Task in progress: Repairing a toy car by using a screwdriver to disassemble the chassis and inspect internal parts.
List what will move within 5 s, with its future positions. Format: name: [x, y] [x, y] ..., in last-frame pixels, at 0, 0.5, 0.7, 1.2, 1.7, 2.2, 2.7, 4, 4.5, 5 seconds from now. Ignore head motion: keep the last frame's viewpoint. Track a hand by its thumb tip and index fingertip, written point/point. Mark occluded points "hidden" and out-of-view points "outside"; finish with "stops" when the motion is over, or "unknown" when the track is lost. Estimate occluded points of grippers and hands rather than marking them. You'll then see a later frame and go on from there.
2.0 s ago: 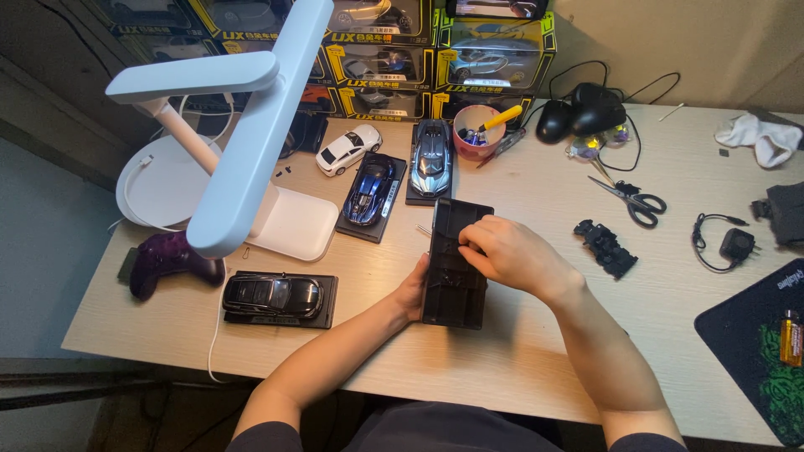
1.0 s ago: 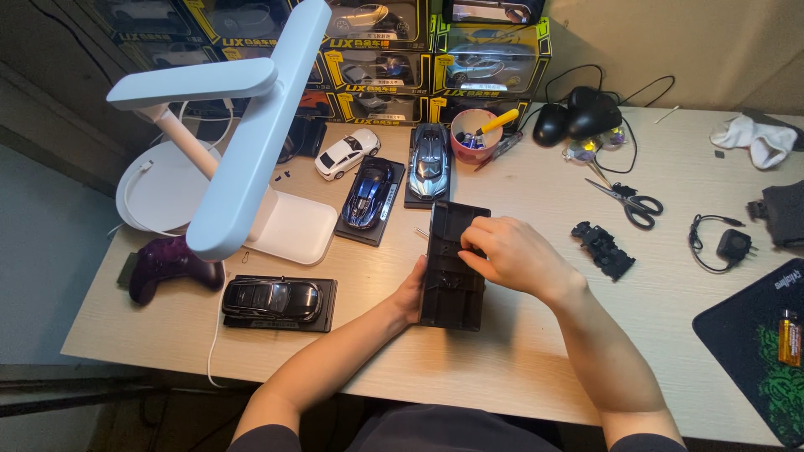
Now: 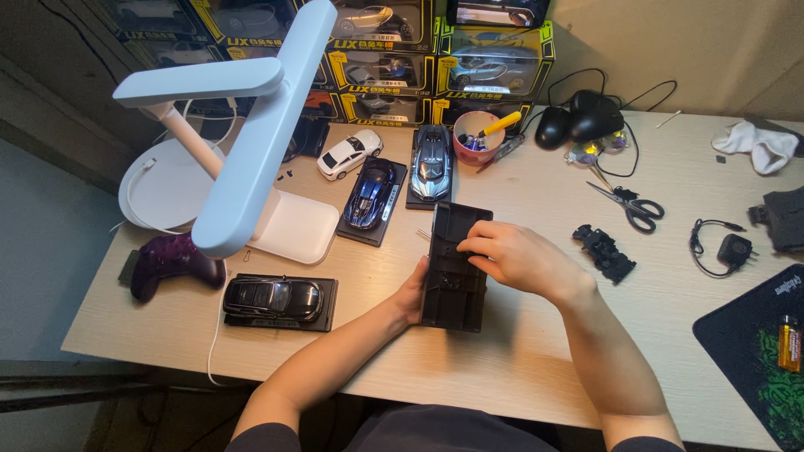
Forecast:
right hand: [470, 260]/[471, 254] [461, 255]/[474, 255] [464, 255]/[477, 254] [471, 262]/[474, 251] [475, 260]/[474, 256] [466, 256]/[476, 251] [464, 255]/[483, 256] [465, 271]/[477, 266] [464, 261]/[482, 256] [469, 261]/[490, 256]

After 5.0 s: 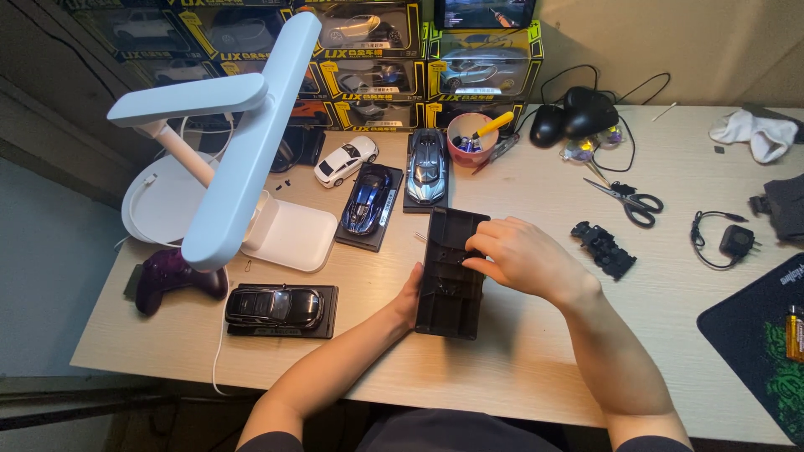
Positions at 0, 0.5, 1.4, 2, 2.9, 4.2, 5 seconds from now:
purple toy car on black display base: [452, 274] [455, 277] [456, 279] [450, 277] [468, 290] [517, 209] [523, 206]
left hand: [381, 295]/[407, 290] [441, 281]/[465, 276] [430, 272]/[457, 268] [424, 283]/[456, 264] [464, 314]/[450, 263] [523, 219]/[506, 191] [530, 215]/[498, 188]
right hand: [464, 262]/[485, 257] [468, 261]/[483, 259] [460, 266]/[479, 260] [453, 261]/[475, 255] [488, 315]/[484, 249] [581, 316]/[583, 263] [590, 305]/[603, 264]

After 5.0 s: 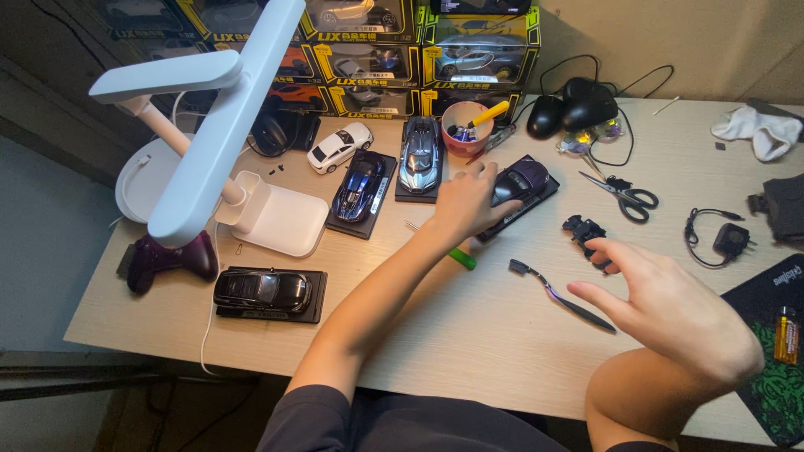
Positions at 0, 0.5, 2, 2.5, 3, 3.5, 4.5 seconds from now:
white toy car: [340, 147] [340, 147] [356, 150] [407, 227] stops
green-handled screwdriver: [455, 254] [455, 254] [455, 254] [446, 249] [433, 244] [412, 245] [402, 251]
left hand: [521, 204]/[491, 177] [296, 253]/[264, 218] [354, 162]/[357, 156] [387, 213]/[429, 226] stops
right hand: [573, 295]/[590, 254] [583, 320]/[598, 267] [645, 302]/[650, 266] [461, 266]/[470, 251] [465, 256]/[476, 256] [461, 236]/[453, 227] [440, 243]/[434, 230]

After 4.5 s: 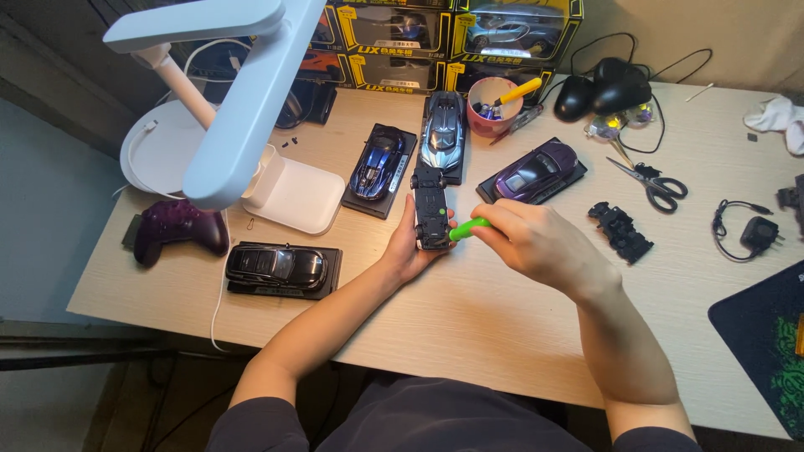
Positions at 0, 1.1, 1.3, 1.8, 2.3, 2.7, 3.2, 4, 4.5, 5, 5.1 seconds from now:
green-handled screwdriver: [462, 231] [465, 238] [469, 236] [469, 241] [469, 241] [474, 241] [475, 244] [476, 245] [479, 242] [474, 247] [476, 249]
right hand: [475, 226]/[469, 211] [464, 242]/[470, 234] [471, 240]/[464, 224] [467, 241]/[480, 240] [470, 243]/[482, 240] [471, 243]/[490, 237] [474, 249]/[487, 243] [474, 260]/[468, 233] [467, 259]/[480, 222] [495, 246]/[480, 250] [476, 263]/[469, 246]

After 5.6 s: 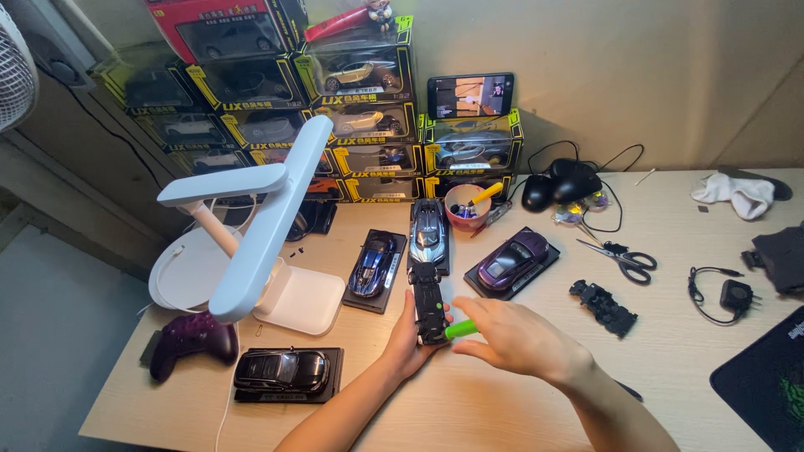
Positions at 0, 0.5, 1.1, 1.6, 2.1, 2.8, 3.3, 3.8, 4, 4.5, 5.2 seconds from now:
green-handled screwdriver: [457, 330] [456, 328] [457, 328] [455, 330] [475, 315] [463, 268] [464, 271] [466, 280] stops
left hand: [406, 290]/[448, 308] [405, 290]/[447, 304] [407, 290]/[446, 303] [404, 290]/[447, 304] [406, 288]/[444, 300] [413, 289]/[446, 302] [412, 288]/[445, 304] [426, 297]/[444, 301] stops
right hand: [455, 349]/[454, 309] [450, 343]/[452, 313] [454, 334]/[477, 325] [459, 332]/[468, 324] [470, 317]/[468, 309] [472, 268]/[474, 263] [472, 269]/[481, 269] [472, 281]/[482, 280] [480, 285]/[478, 279] [473, 286]/[486, 260] [476, 285]/[480, 281]

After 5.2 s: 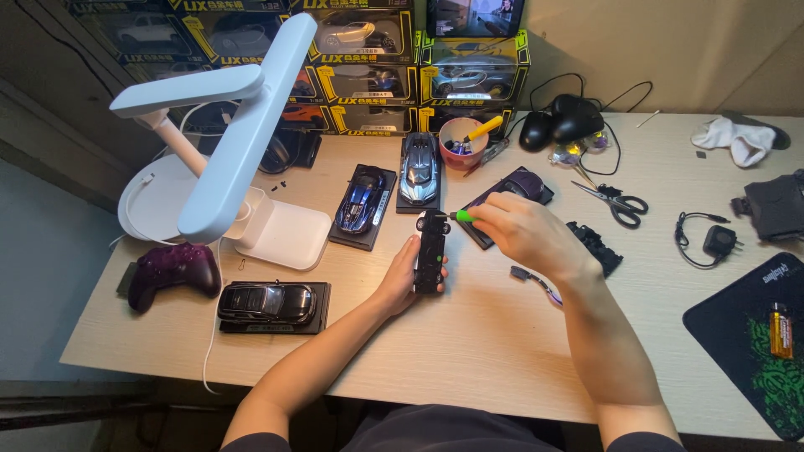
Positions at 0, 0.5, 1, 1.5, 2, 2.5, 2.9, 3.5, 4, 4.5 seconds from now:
right hand: [473, 222]/[477, 218] [469, 221]/[473, 210] [469, 223]/[484, 208] [474, 223]/[466, 215] [476, 219]/[468, 215] [472, 220]/[486, 219] [473, 206]/[491, 215] [476, 207]/[485, 214] [469, 220]/[478, 209] [471, 220]/[481, 210]

